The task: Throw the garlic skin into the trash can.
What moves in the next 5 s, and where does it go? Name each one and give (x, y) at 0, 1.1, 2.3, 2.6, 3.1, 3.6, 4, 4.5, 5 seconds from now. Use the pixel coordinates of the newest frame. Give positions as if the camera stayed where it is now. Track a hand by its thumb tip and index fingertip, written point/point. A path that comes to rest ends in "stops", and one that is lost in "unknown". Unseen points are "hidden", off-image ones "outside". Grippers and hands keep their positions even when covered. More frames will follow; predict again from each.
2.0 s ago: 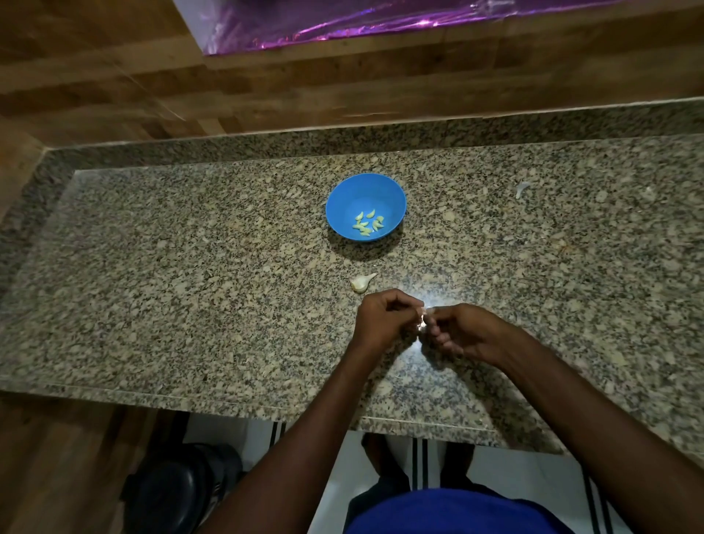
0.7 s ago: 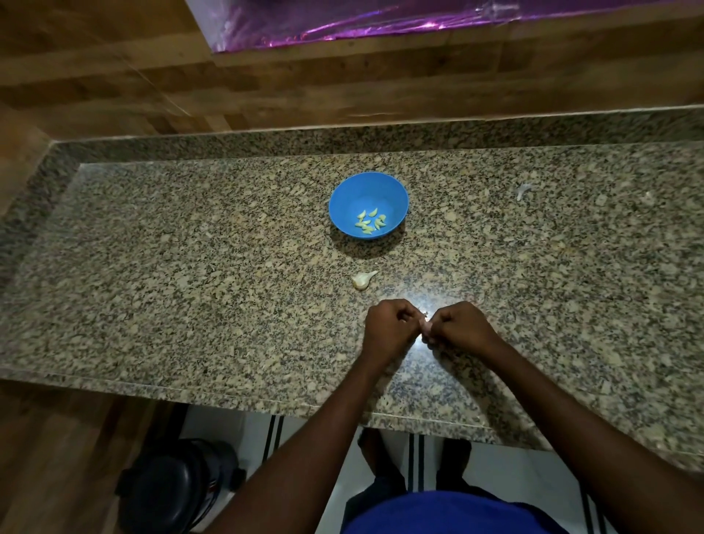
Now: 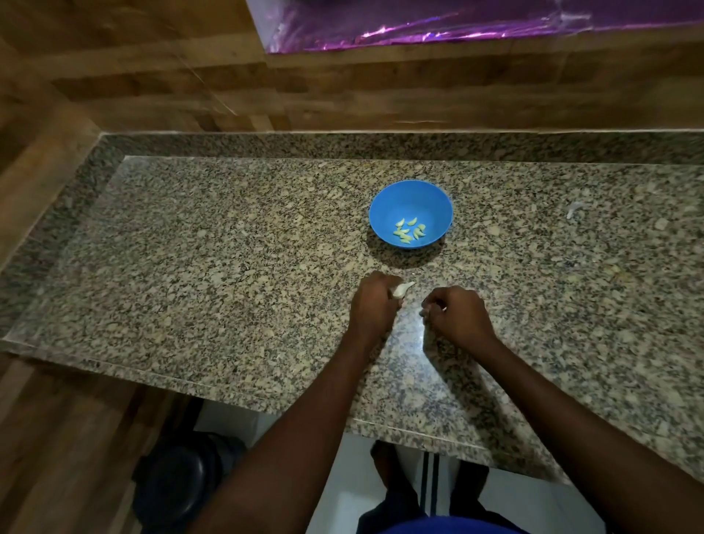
white garlic bulb: (400, 291) (424, 291) (386, 288) stops
left hand: (398, 300)/(399, 285) (422, 304)/(420, 285) (421, 308)/(428, 292) (421, 329)/(430, 304) (423, 326)/(430, 294) (451, 313)/(453, 305) (461, 308)/(462, 305) stops
right hand: (430, 307)/(426, 311) (431, 299)/(428, 296) (462, 309)/(459, 308) (468, 309)/(466, 312) (454, 303)/(457, 304) (469, 311)/(468, 314) (468, 304)/(469, 311) (469, 307)/(475, 325) (469, 311)/(477, 318)

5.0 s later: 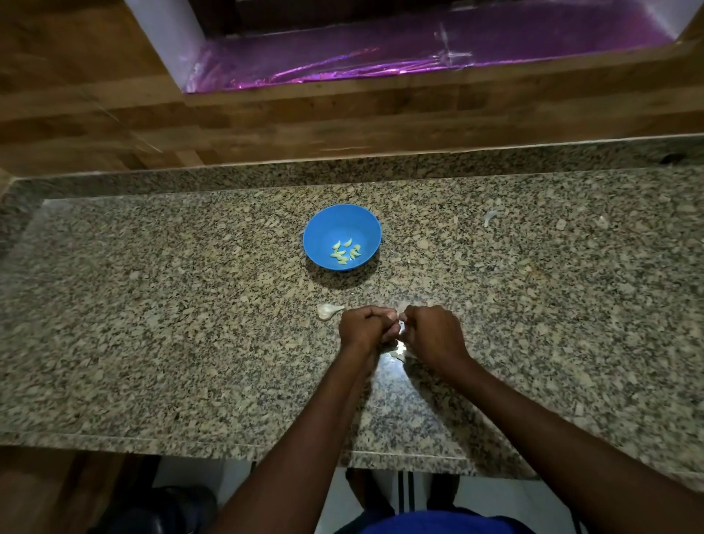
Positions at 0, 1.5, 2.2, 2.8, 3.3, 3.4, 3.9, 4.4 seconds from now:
left hand: (392, 319)/(395, 319) (392, 324)/(392, 324) (386, 329)/(390, 334) (399, 335)/(401, 328) (399, 329)/(404, 328) (396, 330)/(402, 326) (406, 327)/(409, 323) (399, 331)/(406, 320)
right hand: (403, 324)/(411, 330) (405, 329)/(412, 341) (410, 338)/(411, 340) (412, 338)/(413, 341) (416, 331)/(421, 339) (417, 332)/(418, 344) (415, 343)/(410, 347) (417, 347)/(416, 350)

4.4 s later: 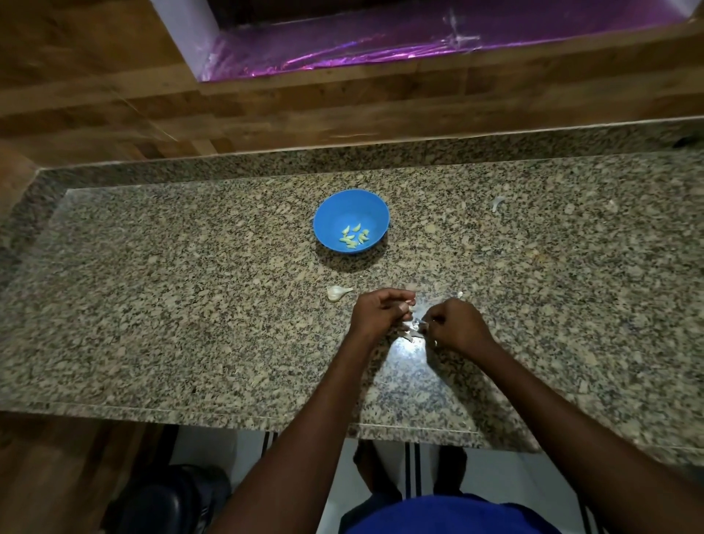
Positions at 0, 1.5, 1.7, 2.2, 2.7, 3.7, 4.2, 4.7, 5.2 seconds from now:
small garlic clove: (410, 306) (408, 308) (407, 315) (415, 316) stops
left hand: (406, 310)/(413, 299) (402, 308)/(408, 308) (403, 311)/(413, 310) (412, 323)/(410, 312) (409, 318)/(413, 312) (409, 310)/(411, 316) (412, 315)/(412, 322) (416, 320)/(413, 318) (412, 316)/(420, 308)

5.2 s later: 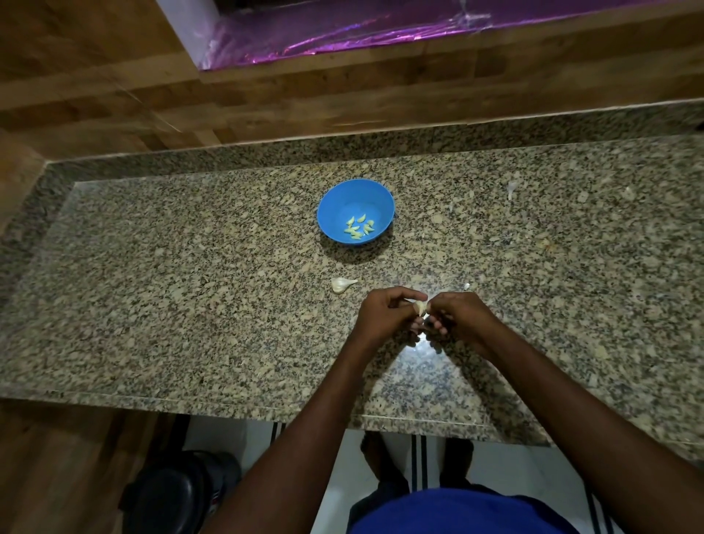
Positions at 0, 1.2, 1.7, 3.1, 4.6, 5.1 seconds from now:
small garlic clove: (421, 307) hidden (397, 288) stops
papery garlic skins: hidden (430, 314) hidden hidden outside outside
left hand: (417, 308)/(425, 300) (444, 319)/(429, 293) (402, 320)/(409, 318) (341, 354)/(339, 351) outside outside
right hand: (431, 312)/(430, 317) (470, 296)/(474, 293) (447, 325)/(439, 322) (387, 348)/(383, 351) outside (154, 511)/(154, 509)

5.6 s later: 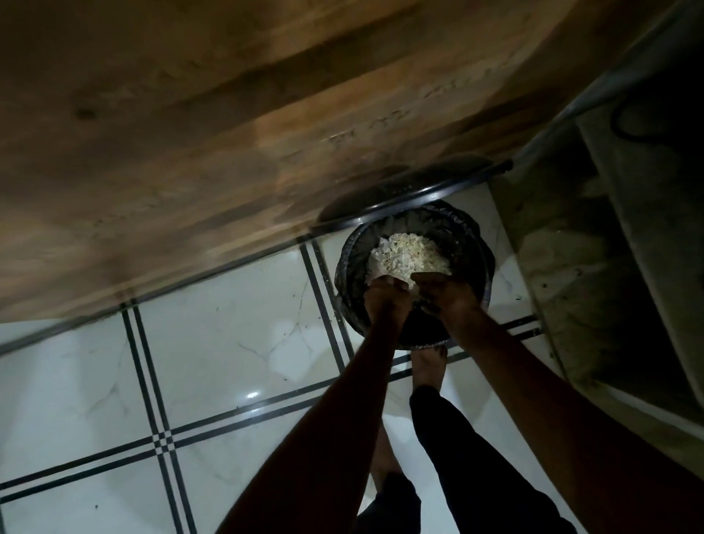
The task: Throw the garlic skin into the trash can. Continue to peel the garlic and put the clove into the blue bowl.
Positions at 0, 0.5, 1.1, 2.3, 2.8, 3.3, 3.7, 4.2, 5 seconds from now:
left hand: (409, 288)/(408, 290) (395, 288)/(403, 275) unknown
right hand: (424, 281)/(417, 281) (452, 260)/(444, 255) unknown

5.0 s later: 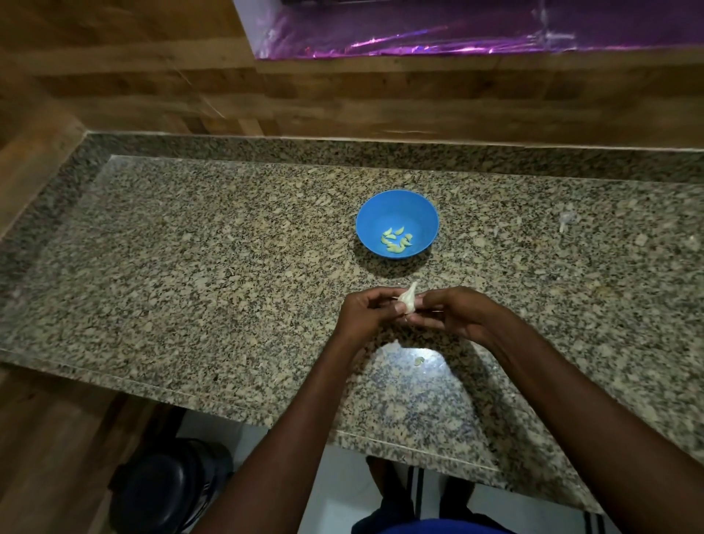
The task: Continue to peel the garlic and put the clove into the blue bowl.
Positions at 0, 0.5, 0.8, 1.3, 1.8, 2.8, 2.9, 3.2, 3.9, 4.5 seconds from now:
white garlic bulb: (407, 299) (399, 300) (411, 306) (380, 298) (376, 305) stops
small garlic clove: hidden hidden hidden (429, 317) (444, 336) stops
left hand: (404, 310)/(404, 294) (391, 309)/(394, 294) (383, 301)/(391, 297) (383, 307)/(382, 291) (406, 355)/(414, 336) (403, 357)/(407, 319) (405, 356)/(407, 319) (407, 356)/(407, 318) (411, 352)/(412, 329) (447, 334)/(442, 332)
right hand: (416, 308)/(408, 305) (406, 307)/(400, 303) (414, 319)/(409, 312) (426, 327)/(428, 327) (447, 338)/(446, 338) (427, 318)/(430, 312) (435, 323)/(439, 322) (443, 340)/(452, 339) (449, 336)/(448, 339) (451, 334)/(457, 354)

